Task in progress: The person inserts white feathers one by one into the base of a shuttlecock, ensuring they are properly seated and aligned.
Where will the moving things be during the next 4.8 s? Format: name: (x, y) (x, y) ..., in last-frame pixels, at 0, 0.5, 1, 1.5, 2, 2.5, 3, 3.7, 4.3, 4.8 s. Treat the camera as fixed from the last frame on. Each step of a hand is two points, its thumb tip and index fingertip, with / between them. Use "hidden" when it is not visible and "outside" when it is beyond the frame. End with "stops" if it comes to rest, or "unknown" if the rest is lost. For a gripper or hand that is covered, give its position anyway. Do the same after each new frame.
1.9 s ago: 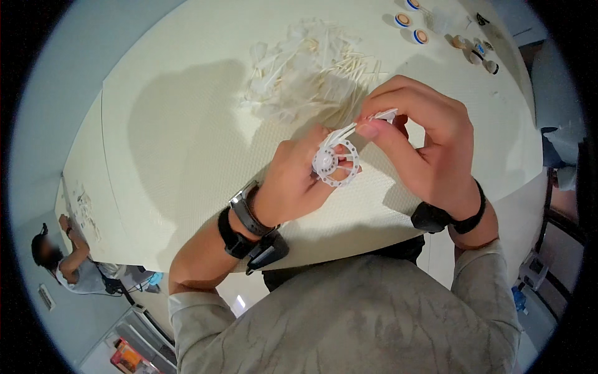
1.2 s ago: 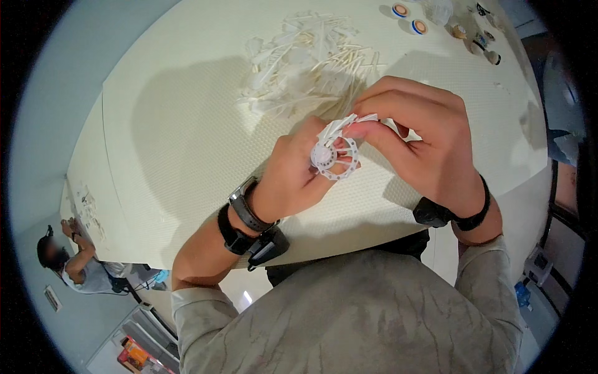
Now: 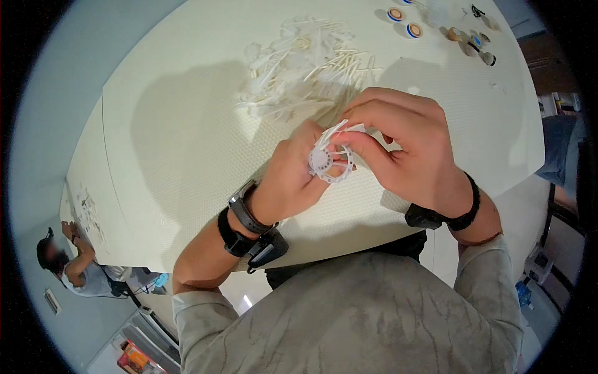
partly assembled shuttlecock with white plastic frame: (329, 161) (327, 151) (333, 172) (303, 166) (303, 159) (280, 145) (287, 152) (314, 143) stops
white feather: hidden hidden hidden hidden (368, 72) (351, 71) (335, 103) (351, 102) (351, 112) (361, 98)
left hand: (346, 167)/(332, 146) (343, 154)/(328, 133) (321, 170)/(321, 148) (320, 164)/(310, 146) (323, 154)/(307, 141) (318, 143)/(317, 134) (316, 142)/(313, 145) (334, 142)/(324, 135) (334, 144)/(324, 128) (332, 141)/(325, 123)
right hand: (348, 136)/(355, 128) (347, 143)/(353, 127) (357, 165)/(342, 153) (375, 103)/(375, 83) (377, 69)/(378, 61) (352, 86)/(344, 82) (336, 107)/(336, 109) (362, 101)/(356, 92) (364, 114)/(357, 100) (370, 106)/(362, 91)

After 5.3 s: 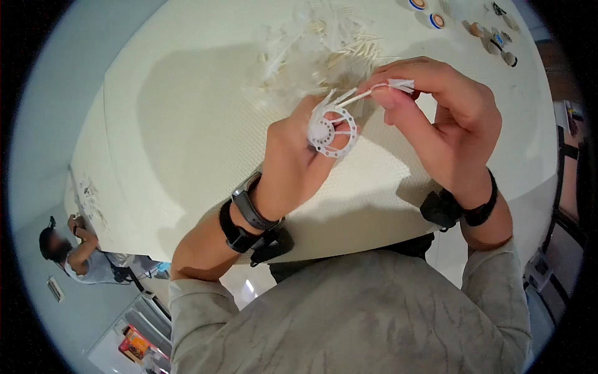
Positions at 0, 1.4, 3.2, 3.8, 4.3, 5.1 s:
partly assembled shuttlecock with white plastic frame: (330, 131) (336, 134) (340, 137) stops
white feather: (374, 90) (377, 95) (364, 102) (364, 104) (364, 111) (357, 111)
left hand: (344, 133)/(338, 113) (358, 146)/(347, 144) (356, 143)/(343, 130) (358, 145)/(339, 132) (359, 145)/(338, 135) (357, 142)/(347, 121)
right hand: (386, 97)/(380, 83) (391, 93)/(385, 89) (373, 106)/(376, 101) (370, 111)/(382, 107) (371, 115)/(380, 113) (357, 118)/(369, 117)

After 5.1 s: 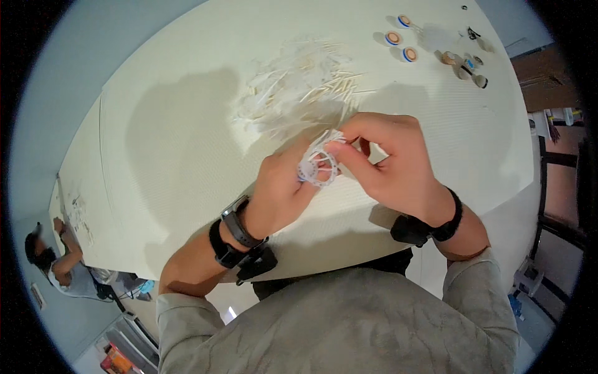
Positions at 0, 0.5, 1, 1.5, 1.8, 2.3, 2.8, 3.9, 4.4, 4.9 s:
partly assembled shuttlecock with white plastic frame: (317, 166) (296, 154) (300, 153) (297, 153) (285, 143) (293, 136) (312, 149) (316, 150) (315, 154) (318, 156)
white feather: hidden hidden (362, 74) (366, 63) (348, 102) (328, 117) (354, 116) (340, 126) (334, 131) (334, 136)
left hand: (332, 168)/(324, 150) (318, 161)/(310, 164) (321, 161)/(313, 163) (321, 162)/(311, 167) (315, 147)/(313, 144) (315, 145)/(313, 151) (324, 155)/(314, 152) (327, 157)/(311, 141) stops
right hand: (331, 148)/(342, 146) (368, 97)/(365, 89) (388, 79)/(380, 69) (379, 76)/(372, 75) (348, 109)/(340, 111) (326, 133)/(322, 129) (352, 117)/(348, 112) (343, 129)/(341, 123) (345, 136)/(343, 132) (344, 140)/(344, 135)

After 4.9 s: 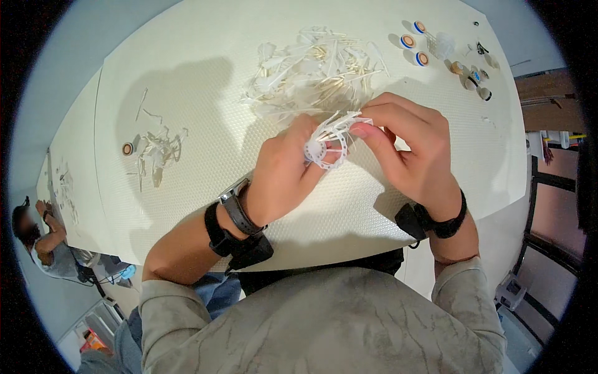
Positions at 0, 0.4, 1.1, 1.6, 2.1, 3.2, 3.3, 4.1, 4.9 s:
partly assembled shuttlecock with white plastic frame: (325, 146) (325, 146) (306, 130) (298, 130) (304, 134) (322, 138) (322, 138) (325, 140) (328, 140)
white feather: hidden hidden (370, 65) (358, 96) (355, 103) (359, 116) (357, 119) (349, 120) (349, 121)
left hand: (336, 152)/(319, 135) (324, 153)/(326, 144) (326, 139)/(315, 144) (327, 138)/(325, 130) (327, 145)/(325, 142) (335, 145)/(322, 126) (335, 145)/(321, 125) (338, 147)/(321, 130) (341, 147)/(323, 126)
right hand: (359, 130)/(360, 125) (350, 132)/(357, 131) (386, 73)/(377, 63) (357, 108)/(352, 108) (350, 123)/(349, 123) (349, 130)/(358, 118) (349, 130)/(357, 117) (369, 120)/(375, 107) (371, 123)/(374, 111)

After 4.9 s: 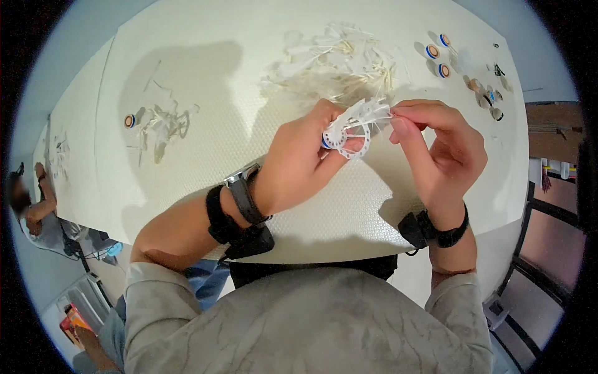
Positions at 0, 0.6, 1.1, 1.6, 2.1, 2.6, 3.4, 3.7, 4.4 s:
partly assembled shuttlecock with white plastic frame: (347, 136) (349, 137) (347, 138) (347, 139) (323, 128) (326, 123) (338, 115) (333, 102) (334, 109)
white feather: hidden hidden hidden hidden hidden (411, 73) (413, 55) (395, 70) (388, 105)
left hand: (359, 145)/(343, 121) (349, 143)/(345, 126) (355, 147)/(345, 123) (348, 148)/(347, 129) (342, 143)/(335, 123) (343, 139)/(339, 124) (352, 135)/(339, 110) (349, 125)/(335, 101) (346, 130)/(341, 113)
right hand: (395, 124)/(401, 113) (398, 126)/(402, 114) (393, 129)/(396, 117) (388, 129)/(390, 120) (439, 73)/(442, 63) (418, 75)/(418, 60) (421, 64)/(411, 59) (401, 78)/(390, 67) (374, 117)/(368, 107)

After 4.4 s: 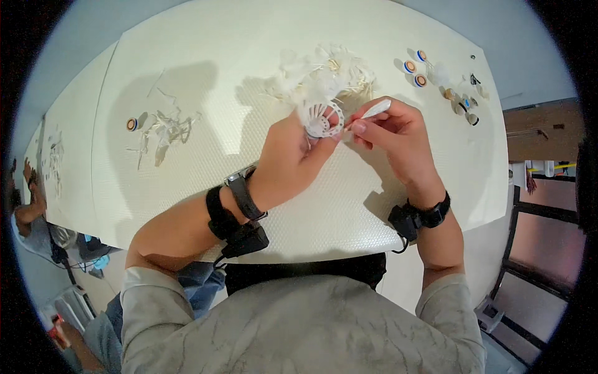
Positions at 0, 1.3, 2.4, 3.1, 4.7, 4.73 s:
partly assembled shuttlecock with white plastic frame: (322, 119) (335, 135) (338, 138) (338, 141) (357, 110) (354, 110)
white feather: (369, 114) (384, 118) (373, 118) (366, 127) hidden hidden
left hand: (333, 137)/(328, 123) (334, 149)/(334, 134) (335, 151)/(337, 130) (342, 151)/(338, 134) (223, 325)/(215, 327) (232, 341)/(218, 340)
right hand: (357, 124)/(352, 117) (371, 122)/(373, 113) (377, 122)/(378, 118) (376, 125)/(380, 121) (343, 131)/(360, 72) (340, 132)/(355, 73)

